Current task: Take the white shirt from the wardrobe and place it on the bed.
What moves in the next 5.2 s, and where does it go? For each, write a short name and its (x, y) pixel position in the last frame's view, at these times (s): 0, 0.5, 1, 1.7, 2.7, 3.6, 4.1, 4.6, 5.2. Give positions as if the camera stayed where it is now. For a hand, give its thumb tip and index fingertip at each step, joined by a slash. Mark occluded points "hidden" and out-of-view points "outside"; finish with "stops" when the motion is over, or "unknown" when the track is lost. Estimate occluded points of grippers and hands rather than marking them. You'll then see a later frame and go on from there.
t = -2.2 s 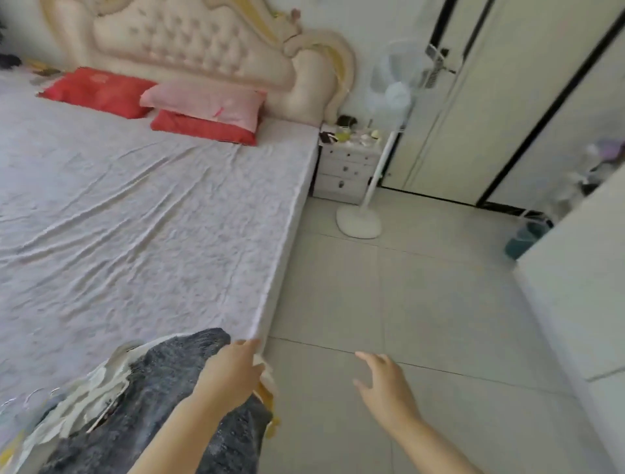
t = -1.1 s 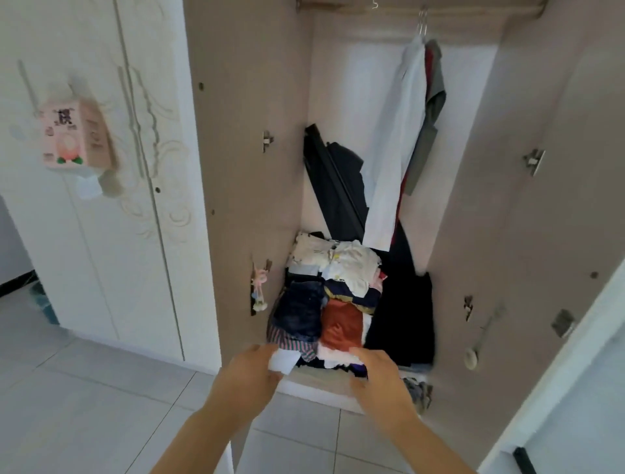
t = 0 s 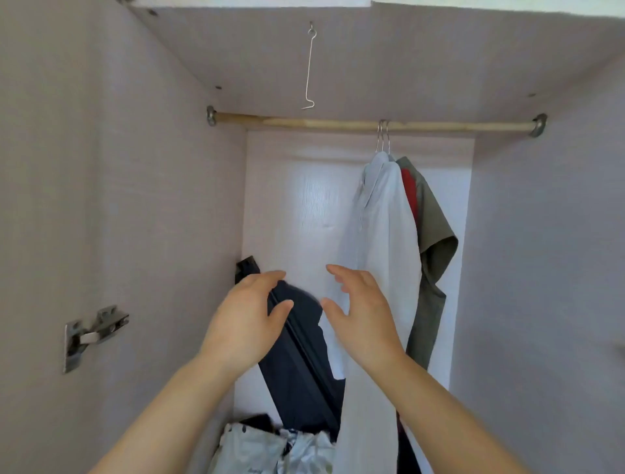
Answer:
white shirt on a hanger: (379, 264) (379, 264) (394, 246) (357, 230) outside hidden hidden hidden hidden
left hand: (288, 293)/(283, 260) (292, 207)/(290, 186) (305, 206)/(304, 186) (319, 164)/(315, 142) outside unknown
right hand: (321, 293)/(323, 259) (320, 186)/(320, 161) (378, 165)/(381, 147) (372, 143)/(374, 132) (169, 438)/(162, 427) unknown

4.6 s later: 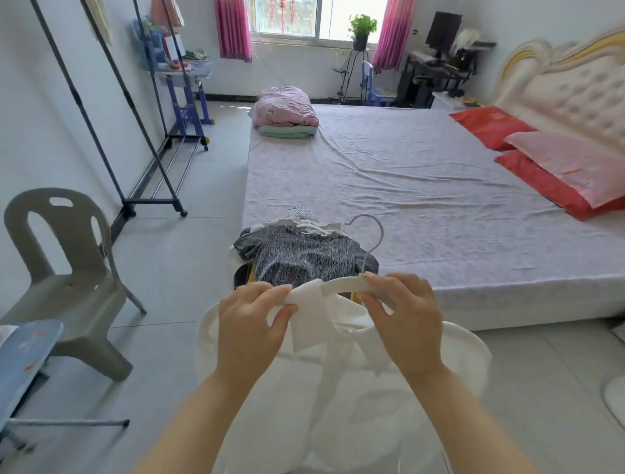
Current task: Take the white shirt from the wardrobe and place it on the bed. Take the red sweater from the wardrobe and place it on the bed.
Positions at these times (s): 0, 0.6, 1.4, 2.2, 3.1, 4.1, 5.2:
white shirt on a hanger: (337, 396) (317, 262) (310, 269) stops
left hand: (289, 309)/(286, 289) (291, 185)/(288, 178) (291, 203)/(284, 198) (382, 244)/(391, 243) unknown
right hand: (362, 296)/(365, 275) (332, 178)/(332, 166) (335, 215)/(337, 211) (397, 313)/(426, 319) unknown

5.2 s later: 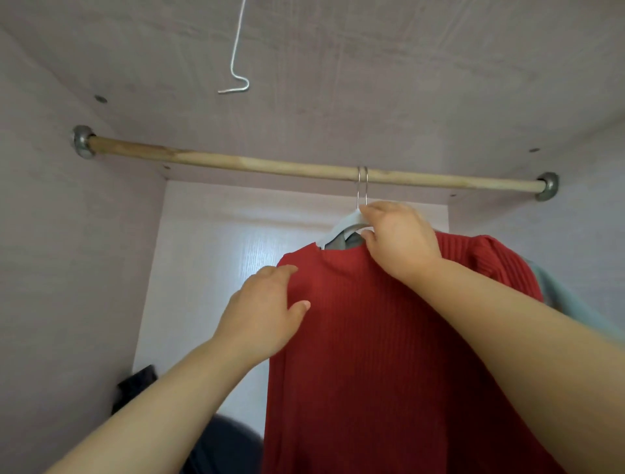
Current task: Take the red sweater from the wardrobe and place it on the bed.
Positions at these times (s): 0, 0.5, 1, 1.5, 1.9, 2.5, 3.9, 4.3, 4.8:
red sweater on a hanger: (381, 371) (342, 338) (296, 339) outside hidden hidden hidden hidden hidden
left hand: (309, 293)/(296, 254) (283, 248)/(283, 219) (224, 224)/(212, 198) outside unknown
right hand: (371, 226)/(361, 208) (362, 224)/(356, 207) (318, 194)/(313, 174) outside unknown

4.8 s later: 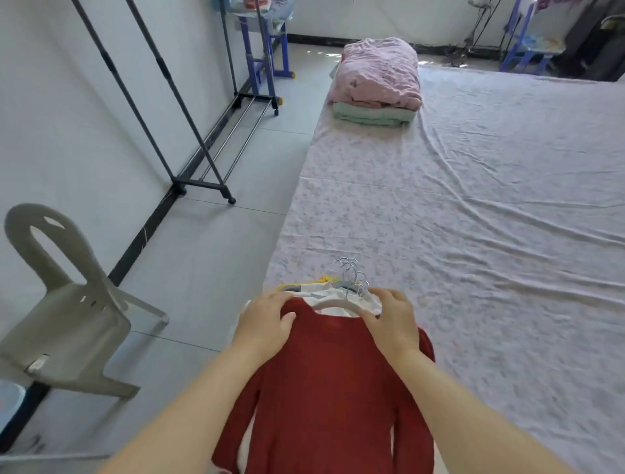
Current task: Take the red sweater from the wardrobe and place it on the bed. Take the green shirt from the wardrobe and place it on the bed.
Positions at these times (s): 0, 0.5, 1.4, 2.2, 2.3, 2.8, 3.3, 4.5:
left hand: (293, 307)/(296, 289) (323, 336)/(323, 313) outside unknown
right hand: (361, 306)/(367, 288) (384, 373)/(390, 351) outside unknown

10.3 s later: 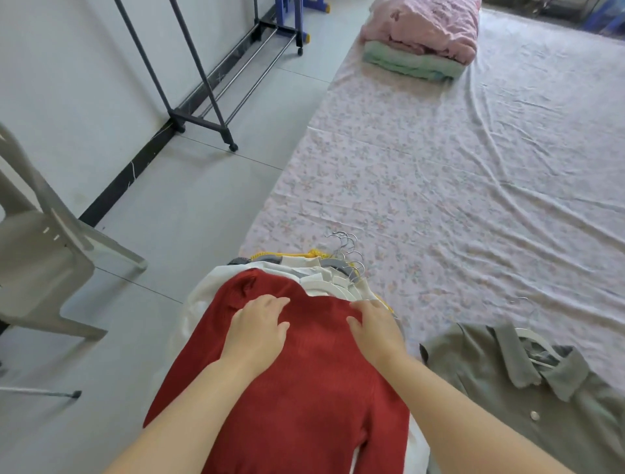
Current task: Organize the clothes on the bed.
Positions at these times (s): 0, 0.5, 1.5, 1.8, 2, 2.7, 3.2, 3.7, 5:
red sweater on a hanger: (293, 391) (300, 384) outside outside hidden hidden outside outside outside
left hand: (288, 315)/(289, 289) (299, 294)/(298, 272) outside unknown
right hand: (350, 313)/(349, 300) (339, 288)/(337, 285) outside unknown

